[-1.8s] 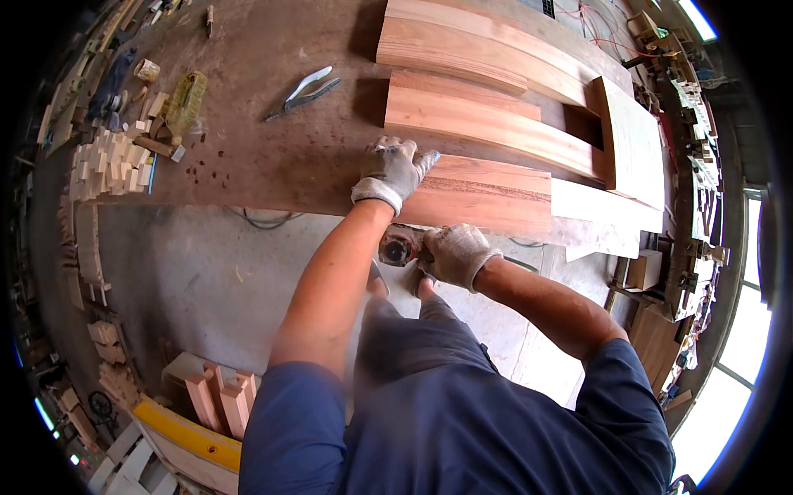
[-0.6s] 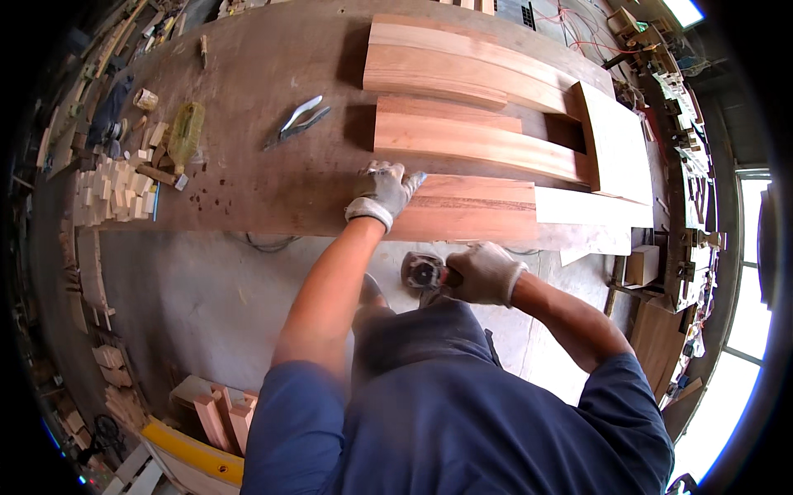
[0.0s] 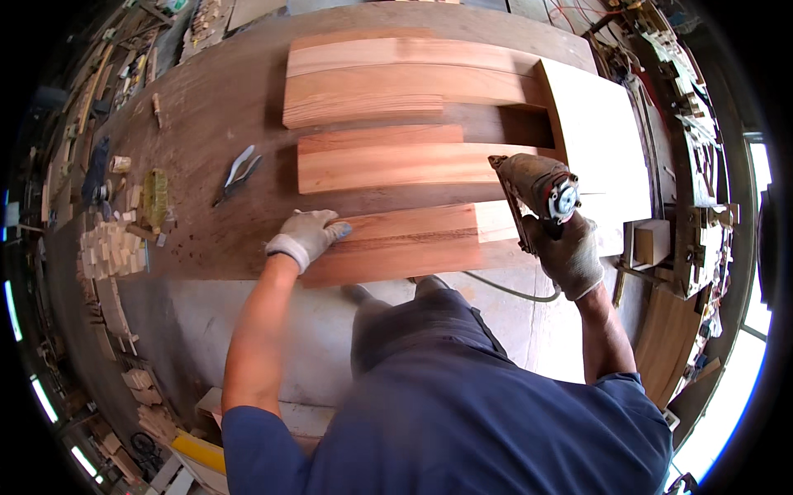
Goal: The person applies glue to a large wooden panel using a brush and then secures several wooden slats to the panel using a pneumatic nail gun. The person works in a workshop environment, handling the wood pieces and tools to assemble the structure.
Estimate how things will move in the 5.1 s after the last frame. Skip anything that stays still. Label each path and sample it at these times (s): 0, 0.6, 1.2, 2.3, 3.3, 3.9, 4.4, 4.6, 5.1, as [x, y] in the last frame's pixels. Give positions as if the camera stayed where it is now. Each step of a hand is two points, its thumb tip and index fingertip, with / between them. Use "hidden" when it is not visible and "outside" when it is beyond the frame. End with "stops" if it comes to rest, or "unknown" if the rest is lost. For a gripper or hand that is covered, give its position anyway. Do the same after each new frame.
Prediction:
pneumatic nail gun with air hose: [535, 198] [536, 195] [521, 175] [280, 244] [278, 262] [282, 251] [280, 248] [279, 249] [272, 236]
long wooden plank with short reddish boards attached: [465, 238] [466, 237] [459, 234] [405, 248] [418, 247] [418, 242] [412, 245] [414, 243] [407, 237]
left hand: [347, 225]/[333, 219] [416, 230]/[403, 206] [465, 224]/[457, 202] [404, 233]/[380, 202] [412, 230]/[389, 201] [412, 228]/[385, 194] [412, 229]/[372, 195] [414, 229]/[375, 194] [410, 230]/[380, 200]
right hand: [534, 220]/[536, 208] [536, 218]/[543, 203] [522, 197]/[525, 190] [283, 254]/[293, 241] [284, 273]/[293, 263] [284, 262]/[296, 246] [282, 256]/[290, 243] [283, 256]/[291, 247] [273, 247]/[280, 234]

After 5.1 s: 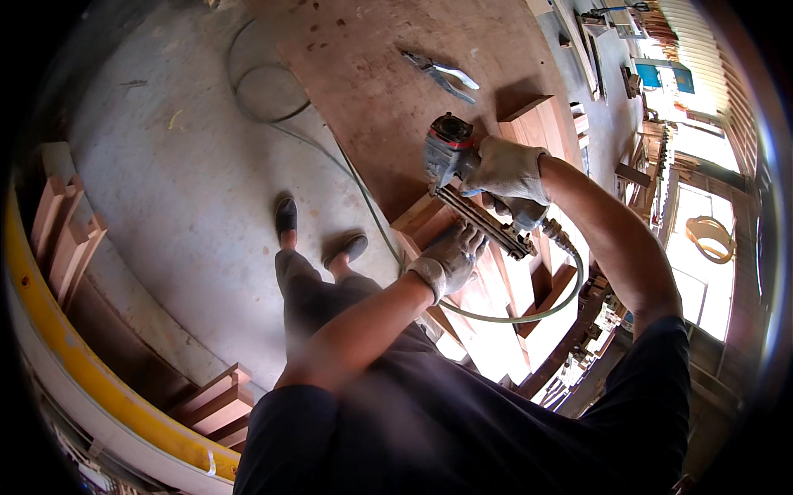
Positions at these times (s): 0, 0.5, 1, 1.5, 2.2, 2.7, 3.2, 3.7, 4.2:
pneumatic nail gun with air hose: [470, 181] [468, 183] [478, 184] [581, 273] [533, 278] [524, 273] [520, 271] [521, 271] [528, 235]
long wooden plank with short reddish boards attached: [468, 275] [470, 276] [471, 274] [478, 297] [470, 304] [461, 305] [466, 305] [464, 303] [453, 295]
left hand: [476, 274]/[483, 237] [476, 273]/[484, 236] [475, 275]/[482, 237] [462, 219]/[454, 160] [460, 240]/[440, 212] [479, 297]/[479, 272] [475, 309]/[490, 274] [464, 319]/[501, 295] [445, 316]/[477, 286]
right hand: [466, 191]/[468, 186] [466, 192]/[471, 193] [471, 193]/[478, 194] [575, 283]/[572, 276] [530, 288]/[531, 289] [509, 275]/[529, 272] [501, 270]/[523, 269] [502, 274]/[528, 269] [513, 236]/[533, 231]

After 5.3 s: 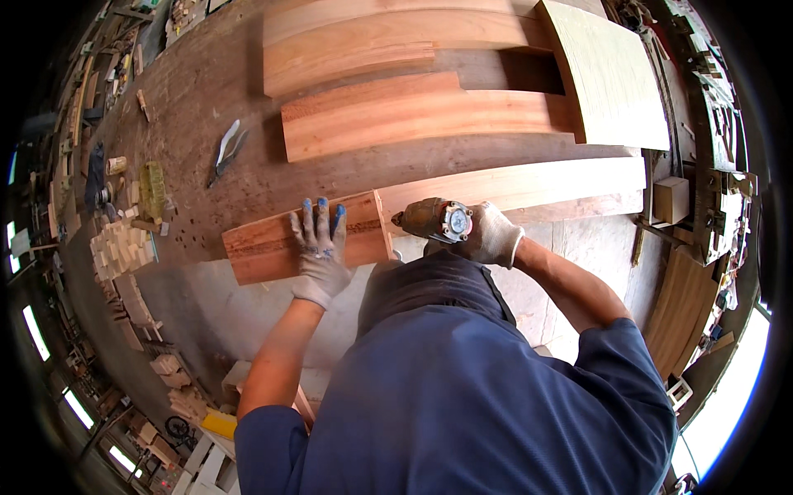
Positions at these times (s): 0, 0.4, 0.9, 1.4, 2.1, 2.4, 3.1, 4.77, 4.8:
pneumatic nail gun with air hose: [439, 223] [429, 224] [428, 221] [451, 218] [417, 12] [359, 37] [321, 61] hidden hidden
long wooden plank with short reddish boards attached: [415, 217] [413, 216] [412, 215] [412, 216] [409, 214] [409, 214] [398, 195] [349, 432] [346, 433]
left hand: [359, 258]/[340, 207] [359, 259]/[343, 210] [361, 259]/[344, 210] [360, 258]/[343, 210] [432, 258]/[422, 225] [293, 293]/[294, 289] [330, 215]/[329, 218] [369, 448]/[365, 433] [370, 450]/[366, 435]
right hand: [448, 245]/[448, 229] [436, 248]/[434, 227] [437, 247]/[437, 232] [451, 244]/[451, 231] outside/[404, 12] [342, 33]/[354, 35] [505, 193]/[488, 129] [351, 356]/[309, 363] [346, 359]/[305, 365]

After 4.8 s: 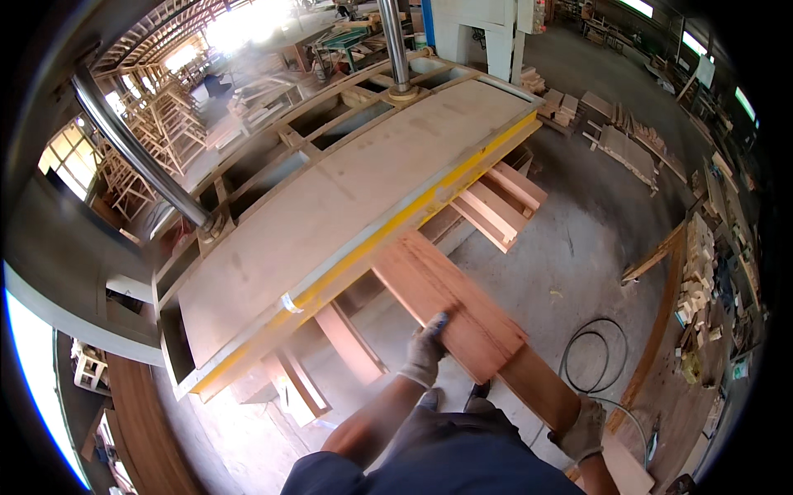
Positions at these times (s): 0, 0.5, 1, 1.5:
long wooden plank with short reddish boards attached: [512, 363] [482, 337] [419, 297] [381, 252]
left hand: [442, 317]/[447, 316] [394, 336]/[400, 328] [341, 305]/[349, 300] [301, 277]/[314, 273]
right hand: [551, 435]/[577, 398] [562, 374]/[565, 333] [518, 319]/[514, 281] [454, 267]/[446, 233]

